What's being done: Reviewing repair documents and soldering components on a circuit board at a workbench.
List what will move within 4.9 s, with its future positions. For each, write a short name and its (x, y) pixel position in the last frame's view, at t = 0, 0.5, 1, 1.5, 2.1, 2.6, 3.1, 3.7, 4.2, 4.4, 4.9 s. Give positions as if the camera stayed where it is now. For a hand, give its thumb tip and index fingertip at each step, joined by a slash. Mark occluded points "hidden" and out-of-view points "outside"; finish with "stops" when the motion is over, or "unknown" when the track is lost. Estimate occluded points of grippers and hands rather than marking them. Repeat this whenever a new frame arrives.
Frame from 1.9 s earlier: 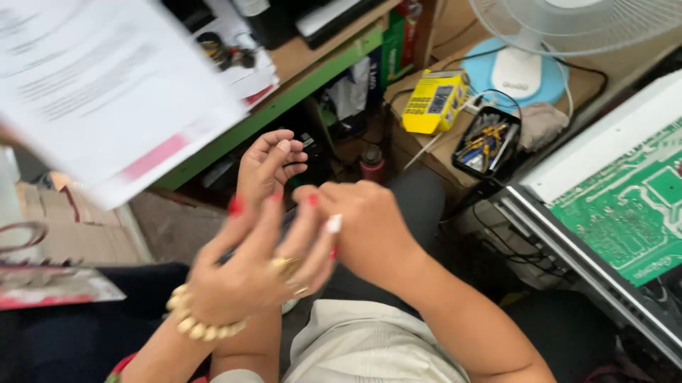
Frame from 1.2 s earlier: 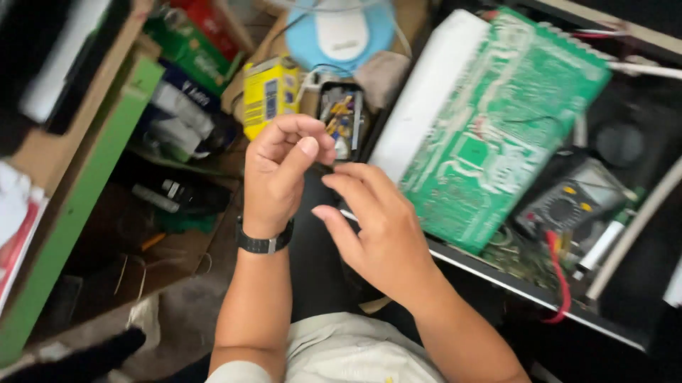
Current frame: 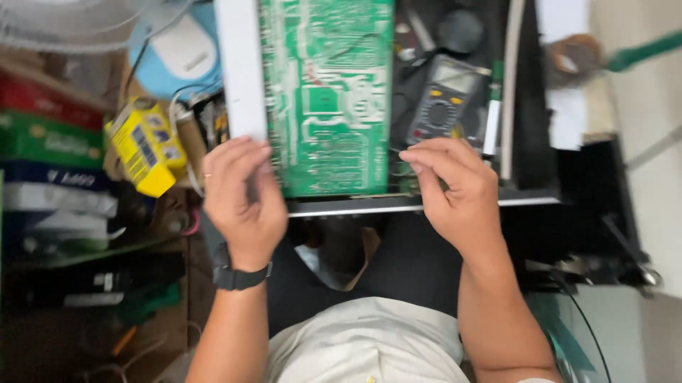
green circuit board with metal heatsink: (311, 79) (311, 79) (311, 79) (311, 79) (311, 79) (307, 77) (317, 51) (306, 35) (310, 40) (306, 44) (307, 59)
left hand: (263, 159)/(271, 150) (246, 153)/(214, 118) (245, 154)/(222, 121) (246, 154)/(223, 122) (256, 144)/(210, 99) (269, 125)/(223, 74) (275, 106)/(236, 45) (269, 114)/(215, 49) (274, 114)/(207, 50) (269, 111)/(235, 51) (270, 111)/(242, 58)
right hand: (424, 157)/(401, 155) (377, 168)/(334, 161) (382, 181)/(332, 168) (376, 175)/(332, 158) (395, 148)/(397, 107) (387, 134)/(378, 99) (407, 116)/(393, 76) (426, 108)/(404, 62) (422, 110)/(394, 63) (422, 109)/(392, 66) (411, 111)/(395, 62)

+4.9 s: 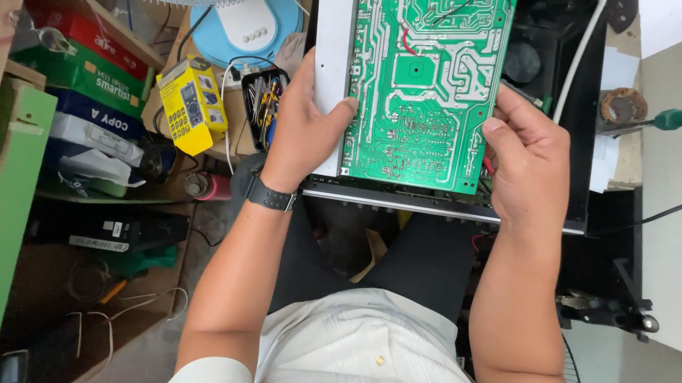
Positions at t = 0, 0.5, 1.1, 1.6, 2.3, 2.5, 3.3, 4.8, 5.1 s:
green circuit board with metal heatsink: (407, 55) (407, 58) (420, 75) (420, 75) (420, 79) (418, 80) (412, 75) (403, 60) (403, 60)
left hand: (352, 95)/(340, 41) (359, 99)/(322, 38) (370, 112)/(326, 46) (371, 113)/(326, 47) (374, 114)/(331, 47) (371, 114)/(331, 48) (358, 103)/(337, 43) (351, 102)/(323, 42) (349, 91)/(336, 36)
right hand: (486, 123)/(481, 76) (475, 143)/(508, 99) (423, 171)/(503, 110) (421, 170)/(504, 108) (419, 170)/(502, 110) (418, 169)/(499, 109) (448, 169)/(513, 112) (440, 169)/(480, 120) (446, 160)/(485, 109)

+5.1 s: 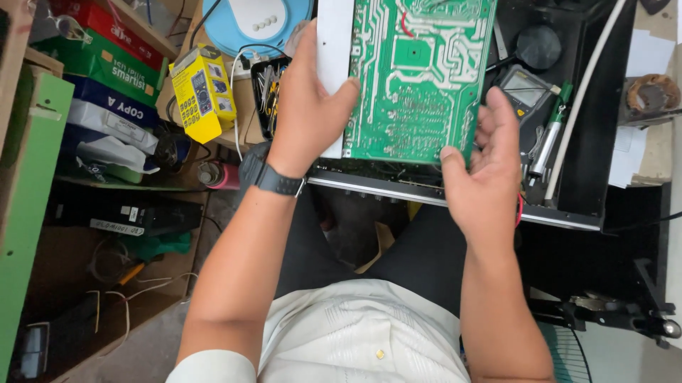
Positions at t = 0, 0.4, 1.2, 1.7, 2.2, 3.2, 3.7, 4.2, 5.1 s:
green circuit board with metal heatsink: (405, 43) (399, 46) (398, 44) (398, 53) (397, 56) (398, 65) stops
left hand: (350, 76)/(336, 18) (346, 77)/(330, 16) (347, 78)/(333, 20) (346, 85)/(325, 22) (350, 88)/(316, 21) (346, 104)/(316, 50) (342, 120)/(316, 71) stops
right hand: (450, 149)/(492, 95) (439, 150)/(478, 96) (435, 151)/(465, 101) (429, 153)/(456, 105) (428, 151)/(448, 108) (374, 192)/(377, 163) (377, 193)/(383, 165) (373, 196)/(376, 165) (371, 192)/(375, 162)

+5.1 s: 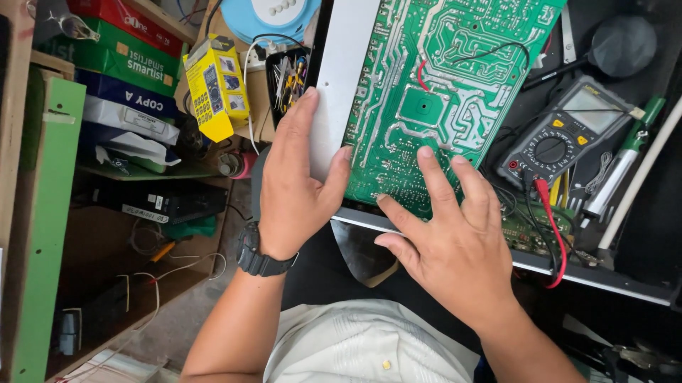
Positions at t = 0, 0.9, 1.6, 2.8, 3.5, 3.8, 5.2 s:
left hand: (342, 150)/(314, 96) (342, 150)/(315, 96) (342, 150)/(315, 97) (307, 142)/(291, 102) (273, 133)/(276, 107) (273, 135)/(276, 109) (286, 143)/(290, 116)
right hand: (374, 238)/(384, 199) (373, 238)/(382, 201) (374, 238)/(384, 201) (400, 232)/(406, 204) (433, 210)/(389, 205) (431, 204)/(383, 201) (460, 214)/(444, 204)

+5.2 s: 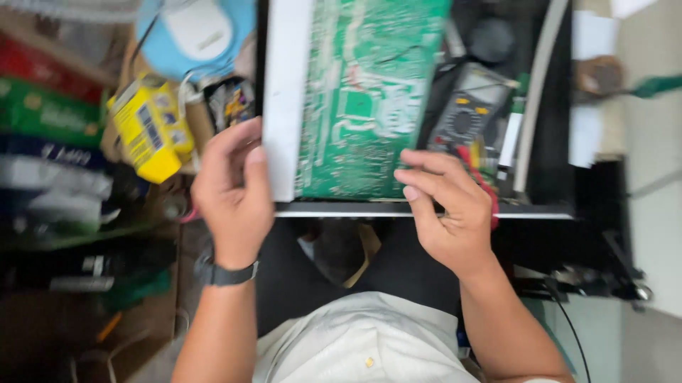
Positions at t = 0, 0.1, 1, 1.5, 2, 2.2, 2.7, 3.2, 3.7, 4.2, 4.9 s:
thin piece of solder wire: hidden hidden hidden hidden hidden hidden (409, 189) (341, 176) (346, 171) (328, 175) (370, 178)
left hand: (253, 150)/(252, 126) (255, 151)/(252, 127) (347, 194)/(354, 180) (358, 204)/(366, 191) (369, 207)/(378, 194) (367, 207)/(376, 196) (413, 182)/(416, 156) (323, 155)/(324, 137) (324, 157)/(324, 140) (298, 147)/(313, 154) (369, 174)/(365, 171)
right hand: (414, 181)/(400, 175) (462, 175)/(451, 167) (517, 134)/(506, 134) (510, 147)/(498, 152) (504, 150)/(503, 157) (516, 140)/(508, 146) (417, 181)/(409, 178) (337, 193)/(357, 164) (361, 177)/(355, 158) (402, 180)/(395, 187) (589, 210)/(581, 200)

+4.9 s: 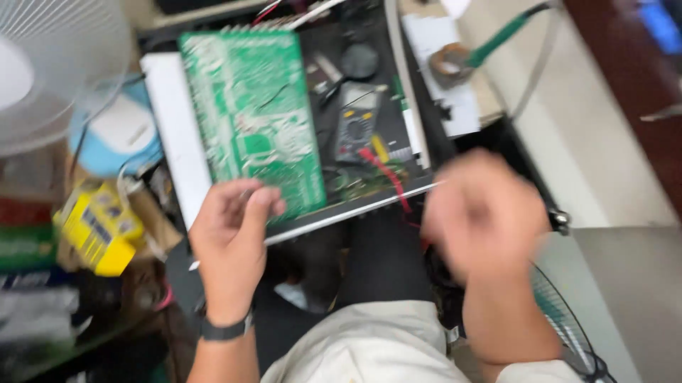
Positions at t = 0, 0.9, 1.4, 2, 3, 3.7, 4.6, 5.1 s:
green-handled soldering iron: (488, 47) (505, 112) (492, 128) (501, 121) (492, 126) (488, 124) (493, 115) (479, 112)
thin piece of solder wire: (266, 195) (300, 188) stops
left hand: (263, 192)/(260, 190) (298, 192)/(297, 186) (300, 193)/(299, 186) (301, 193)/(298, 188) stops
right hand: (442, 159)/(437, 155) (496, 107)/(506, 94) (485, 124)/(489, 114) (504, 109)/(502, 119) (488, 120)/(496, 115) (480, 126)/(483, 116) (491, 106)/(493, 113) (475, 104)/(480, 105)

